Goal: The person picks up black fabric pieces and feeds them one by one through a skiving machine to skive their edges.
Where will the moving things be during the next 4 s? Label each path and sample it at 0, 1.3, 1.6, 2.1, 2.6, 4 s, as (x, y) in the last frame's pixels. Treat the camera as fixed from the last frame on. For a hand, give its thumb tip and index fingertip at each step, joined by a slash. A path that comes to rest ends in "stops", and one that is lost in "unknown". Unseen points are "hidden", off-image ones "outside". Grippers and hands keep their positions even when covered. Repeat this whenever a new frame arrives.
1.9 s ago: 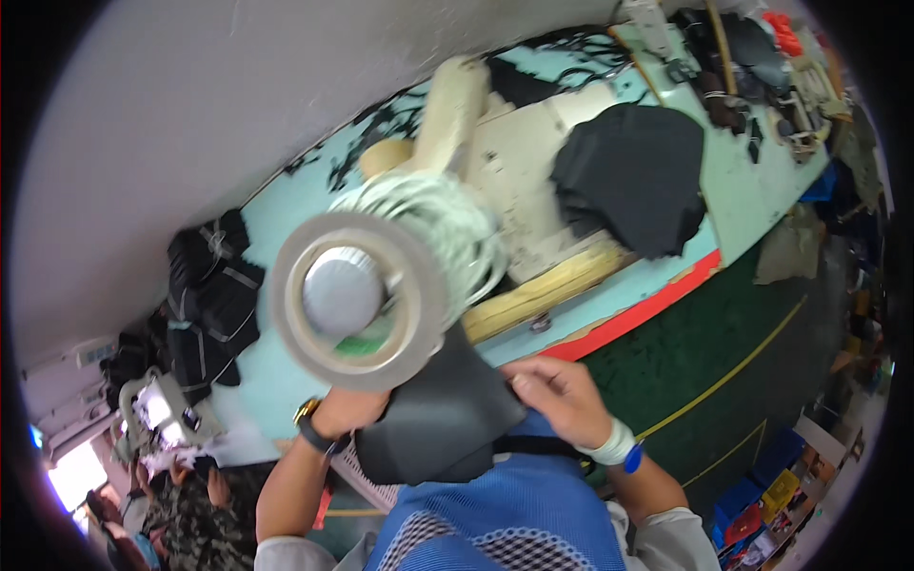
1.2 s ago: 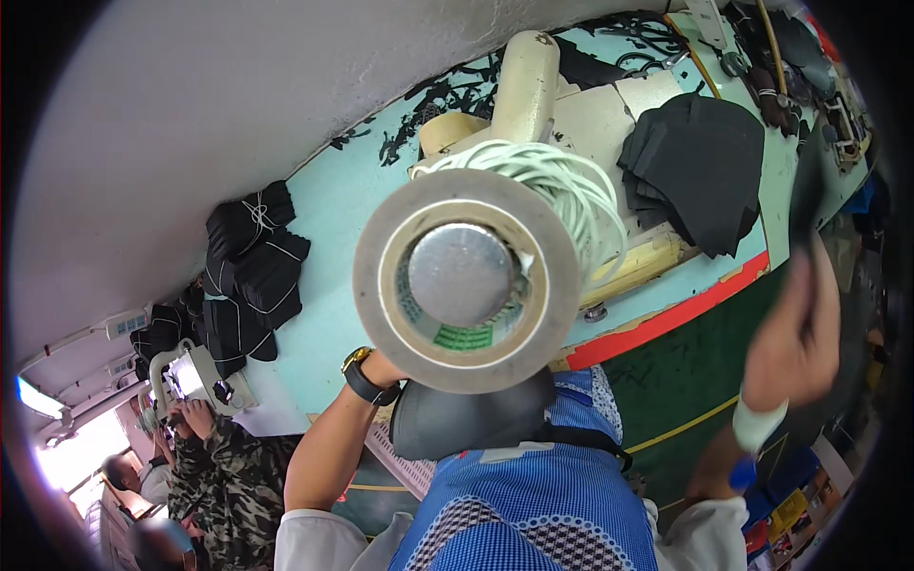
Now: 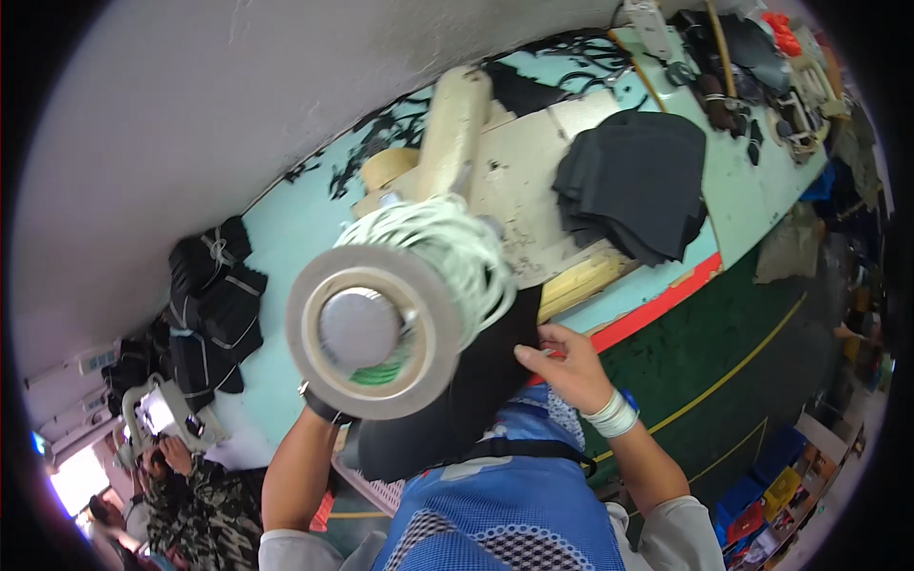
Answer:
stack of black fabric pieces: (630, 186) (630, 186) (630, 186) (630, 186) (637, 164) (480, 474)
black fabric piece: hidden (452, 391) (443, 384) (644, 286) (650, 150) hidden
left hand: (397, 338)/(412, 319) (448, 325)/(466, 316) (432, 320)/(436, 337) (424, 368)/(434, 361) (485, 425)/(481, 430) (475, 501)/(447, 425)
right hand: (525, 352)/(521, 340) (569, 352)/(568, 349) (641, 308)/(651, 270) (661, 319)/(665, 303) (617, 233)/(624, 153) (491, 478)/(487, 433)

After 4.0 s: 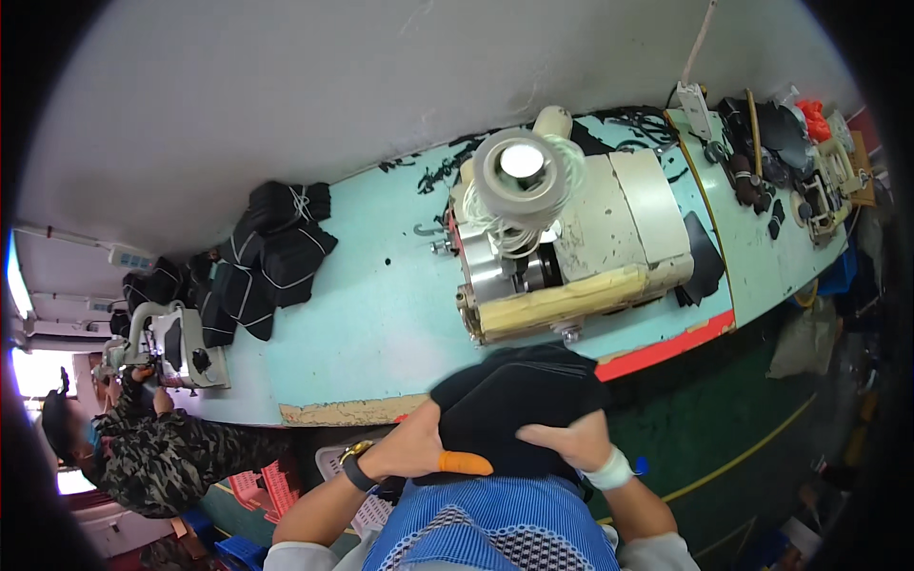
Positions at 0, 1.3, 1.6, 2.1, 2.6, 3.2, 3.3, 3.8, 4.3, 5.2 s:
stack of black fabric pieces: (517, 407) (407, 386) (412, 370) (417, 338) stops
black fabric piece: hidden hidden (398, 364) (481, 318) (564, 263) (651, 201) stops
black fabric piece: hidden hidden hidden hidden hidden hidden hidden (494, 346) (565, 318) (622, 204)
left hand: (493, 458)/(481, 386) (419, 414)/(406, 382) (396, 377)/(394, 364) (477, 316)/(488, 314) (452, 333)/(472, 289) (417, 379)/(393, 353) (419, 381)/(404, 364) (467, 334)/(475, 320) (472, 316)/(474, 324) (447, 385)/(447, 366)
right hand: (516, 433)/(522, 389) (419, 418)/(428, 373) (504, 412)/(522, 382) (549, 328)/(548, 339) (566, 306)/(559, 320) (590, 345)/(600, 328) (526, 375)/(535, 360) (576, 328)/(577, 317) (577, 293)/(582, 274) (505, 376)/(504, 366)

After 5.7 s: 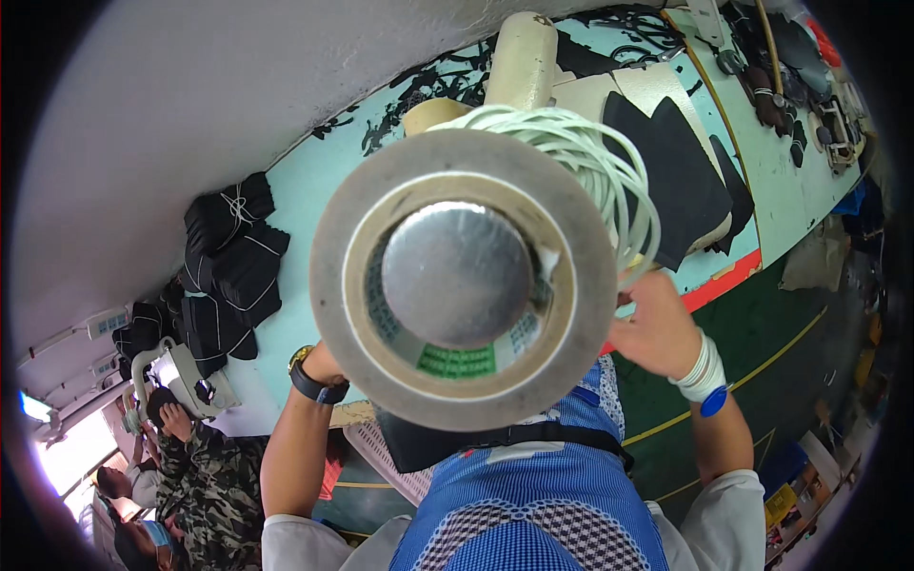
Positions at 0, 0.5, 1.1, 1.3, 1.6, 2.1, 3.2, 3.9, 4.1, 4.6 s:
black fabric piece: (436, 437) (643, 388) (602, 366) (669, 359) (619, 370) (723, 298) (709, 182) stops
left hand: (409, 331)/(403, 306) (445, 300)/(438, 300) (472, 315)/(470, 314) (420, 319)/(431, 316) (422, 327)/(432, 313) (429, 327)/(435, 324) (413, 238)/(399, 230) (432, 216)/(409, 209) (430, 214)/(407, 210) (397, 399)/(378, 387)
right hand: (581, 321)/(575, 297) (634, 337)/(641, 307) (602, 303)/(599, 288) (670, 341)/(673, 312) (668, 364)/(657, 354) (765, 317)/(775, 276) (644, 277)/(653, 266) (547, 375)/(552, 369) (510, 389)/(515, 387) (508, 412)/(516, 396)

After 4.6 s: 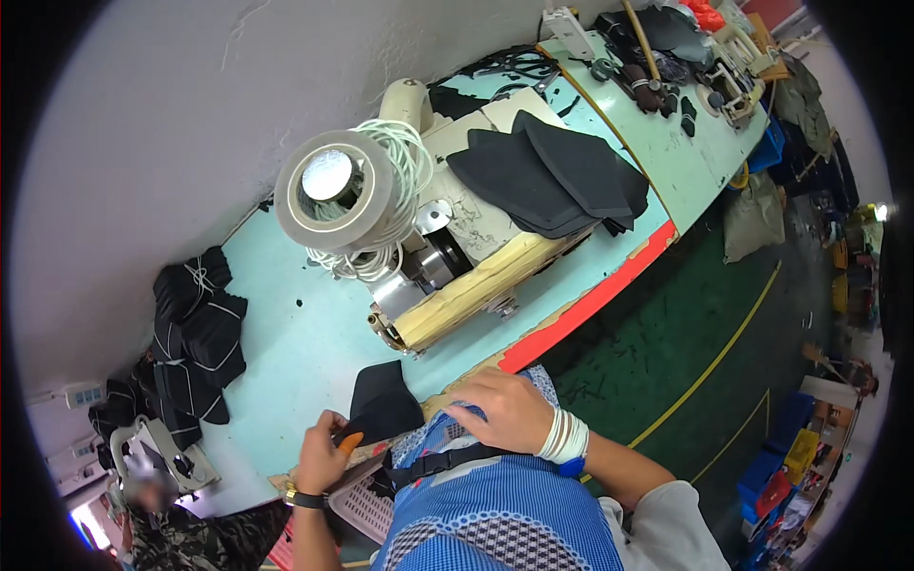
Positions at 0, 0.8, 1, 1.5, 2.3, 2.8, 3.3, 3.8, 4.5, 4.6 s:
bunch of black fabric pieces: hidden (449, 407) (450, 401) (434, 400) hidden hidden (480, 432) (429, 399) (425, 407) (421, 417)
left hand: (362, 434)/(342, 425) (422, 426)/(403, 389) (413, 402)/(411, 392) (397, 373)/(396, 355) (352, 336)/(363, 329) (373, 351)/(379, 350) (407, 331)/(403, 335) (375, 369)/(372, 370) (380, 373)/(378, 369) (379, 367)/(378, 360)
right hand: (457, 411)/(461, 396) (499, 188)/(526, 115) (505, 197)/(522, 121) (479, 360)/(481, 342) (562, 296)/(558, 280) (541, 303)/(535, 277) (503, 309)/(494, 294) (579, 174)/(578, 160) (469, 307)/(474, 289) (489, 285)/(488, 270)

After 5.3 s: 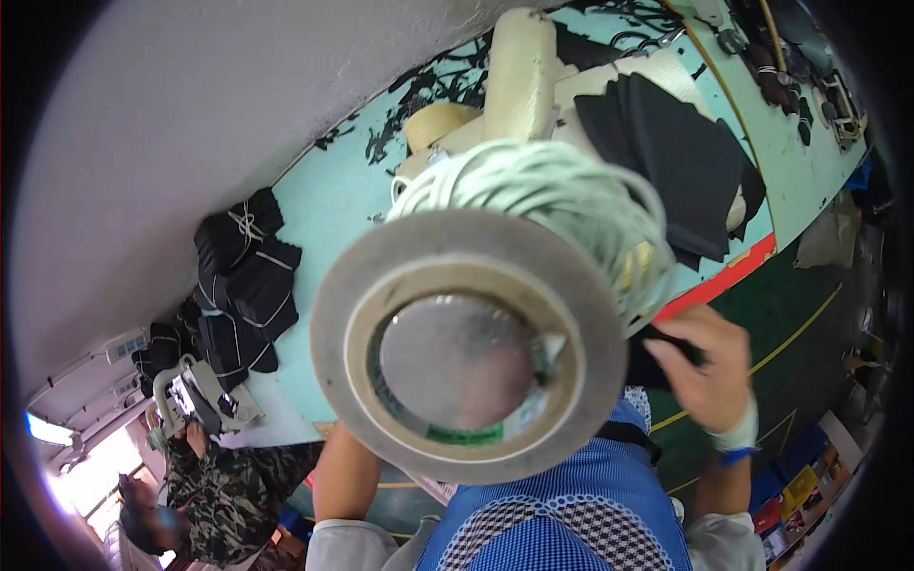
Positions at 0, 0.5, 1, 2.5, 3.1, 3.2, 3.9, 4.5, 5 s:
bunch of black fabric pieces: (518, 404) (536, 399) (534, 426) (651, 408) (880, 213) (852, 160) (641, 126) stops
black fabric piece: hidden hidden hidden (696, 173) (701, 169) (715, 225) (606, 438) (484, 379) (603, 352)
left hand: (461, 317)/(460, 300) (486, 322)/(485, 305) (430, 312)/(430, 304) (604, 369)/(611, 347) (623, 205)/(610, 216) (627, 266)/(611, 272) (548, 421)/(552, 392) (482, 308)/(485, 270) (495, 302)/(488, 300)
right hand: (656, 347)/(661, 327) (612, 308)/(609, 300) (652, 369)/(643, 357) (650, 431)/(690, 389) (841, 266)/(858, 225) (810, 228)/(825, 177) (621, 411)/(619, 395) (550, 307)/(549, 315) (624, 315)/(627, 303)

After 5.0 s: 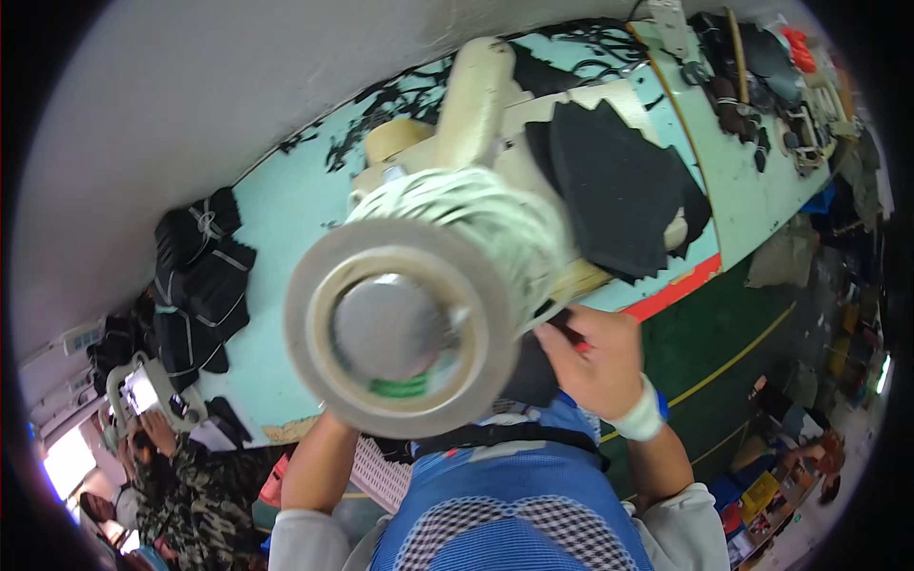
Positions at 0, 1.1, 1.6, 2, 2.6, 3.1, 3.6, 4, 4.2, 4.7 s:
black fabric piece: (536, 364) (641, 186) (641, 186) hidden hidden hidden hidden hidden hidden hidden
black fabric piece: hidden hidden (706, 193) (637, 198) (637, 198) (637, 198) hidden hidden hidden hidden
black fabric piece: hidden hidden hidden (446, 429) (576, 336) (697, 215) (617, 214) stops
black fabric piece: hidden hidden hidden hidden hidden (393, 374) (449, 404) (414, 406) (401, 406) (362, 407)
left hand: (431, 316)/(425, 313) (388, 348)/(392, 320) (389, 381)/(365, 366) (408, 433)/(406, 418) (375, 321)/(384, 321) (395, 392)/(358, 368) (411, 396)/(413, 382) (367, 356)/(365, 313) (353, 338)/(352, 329) (374, 358)/(375, 322)
right hand: (557, 329)/(560, 317) (529, 296)/(526, 270) (677, 295)/(693, 273) (447, 412)/(459, 374) (518, 296)/(519, 266) (582, 308)/(587, 284) (486, 385)/(490, 378) (516, 313)/(521, 302) (504, 301)/(511, 301) (510, 301)/(506, 272)

